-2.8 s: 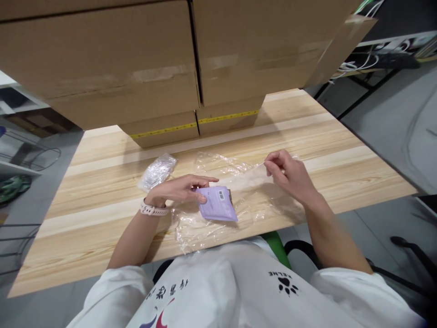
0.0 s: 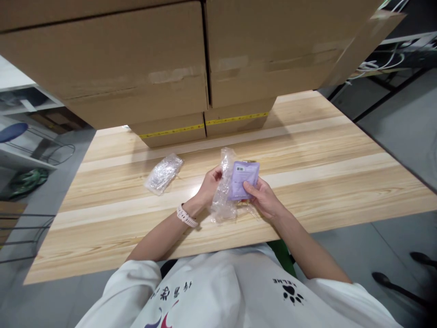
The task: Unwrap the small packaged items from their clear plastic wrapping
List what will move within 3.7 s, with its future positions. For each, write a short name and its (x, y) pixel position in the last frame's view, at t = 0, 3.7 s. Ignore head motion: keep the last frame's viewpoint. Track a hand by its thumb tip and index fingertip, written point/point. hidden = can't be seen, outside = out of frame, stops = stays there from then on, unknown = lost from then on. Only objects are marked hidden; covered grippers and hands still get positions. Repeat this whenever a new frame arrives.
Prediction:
left hand: (239, 181)/(232, 173) (277, 128)/(277, 125)
right hand: (243, 181)/(240, 176) (269, 92)/(269, 91)

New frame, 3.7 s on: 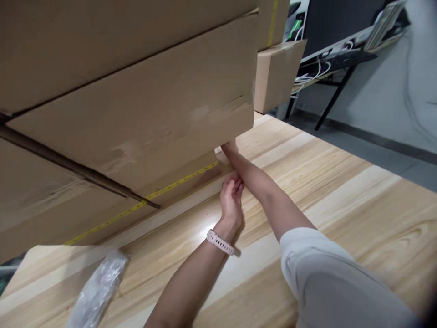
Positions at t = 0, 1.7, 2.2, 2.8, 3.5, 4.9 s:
clear plastic wrap sheet: (99, 290) (151, 305) (163, 287) (168, 278) (177, 253) (166, 302)
small pink patterned packet: (99, 290) (137, 317) (151, 284) (157, 284) (167, 257) (155, 315)
right hand: (219, 135)/(220, 134) (167, 282)/(181, 265) (180, 270)/(187, 243) (189, 269)/(194, 257) (236, 220)/(244, 211) (164, 294)/(173, 272)

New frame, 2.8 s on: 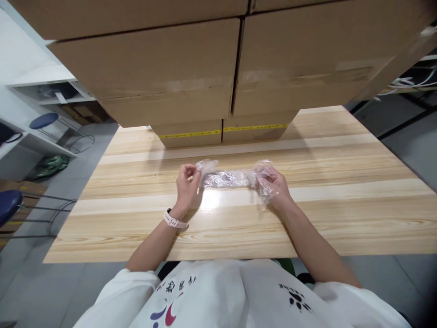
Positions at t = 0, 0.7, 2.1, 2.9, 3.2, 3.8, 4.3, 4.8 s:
clear plastic wrap sheet: (234, 179) (234, 172) (242, 186) (240, 189) (245, 204) (242, 200) (241, 182) (240, 187)
small pink patterned packet: (225, 179) (226, 171) (233, 190) (237, 194) (241, 214) (239, 213) (239, 198) (237, 203)
right hand: (254, 177)/(256, 174) (286, 168)/(293, 166) (250, 176)/(247, 172) (248, 195)/(243, 192) (256, 227)/(247, 222) (254, 215)/(252, 204) (262, 200)/(246, 195) (251, 207)/(247, 195)

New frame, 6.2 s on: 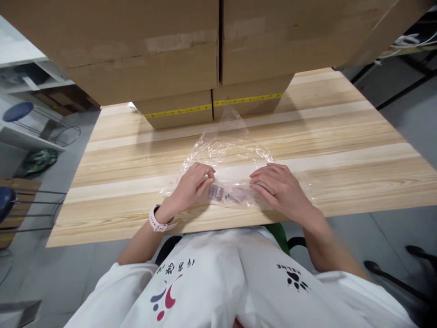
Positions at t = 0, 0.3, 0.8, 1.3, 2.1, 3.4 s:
clear plastic wrap sheet: (231, 168) (232, 168) (232, 176) (232, 173) (232, 173) (248, 185)
small pink patterned packet: (227, 193) (228, 194) (227, 194) (229, 194) (241, 193) (256, 172)
left hand: (212, 177)/(212, 181) (212, 181)/(210, 187) (210, 196)/(214, 188) (219, 198)/(219, 189) (236, 193)/(236, 203) (242, 150)/(242, 140)
right hand: (254, 181)/(252, 184) (264, 189)/(257, 189) (241, 199)/(238, 194) (236, 199)/(235, 192) (239, 205)/(236, 189) (251, 177)/(256, 155)

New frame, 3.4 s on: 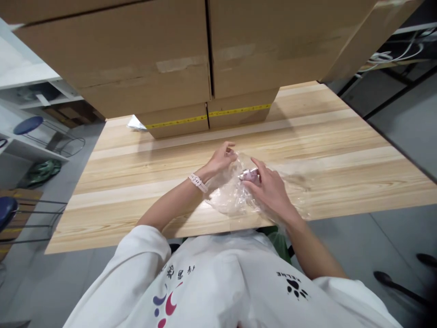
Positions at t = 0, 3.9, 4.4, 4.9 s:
clear plastic wrap sheet: (242, 190) (290, 99) stops
left hand: (236, 156)/(236, 147) (139, 133)/(128, 124) unknown
right hand: (244, 181)/(249, 161) (143, 157)/(138, 147) (137, 156)/(134, 146) (134, 155)/(128, 151)

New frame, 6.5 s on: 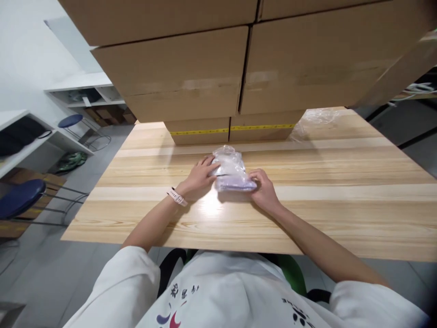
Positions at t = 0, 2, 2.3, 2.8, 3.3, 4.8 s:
purple sachet pack: (236, 184) (238, 188) (236, 189) (238, 191) (242, 206) (247, 219)
clear plastic wrap sheet: (232, 172) (255, 184) (258, 182) (259, 184) (256, 187) (254, 195)
right hand: (245, 184)/(247, 181) (344, 167)/(356, 159) (244, 187)/(242, 176) (242, 194)/(241, 172) (257, 217)/(247, 210) (275, 229)/(259, 225)

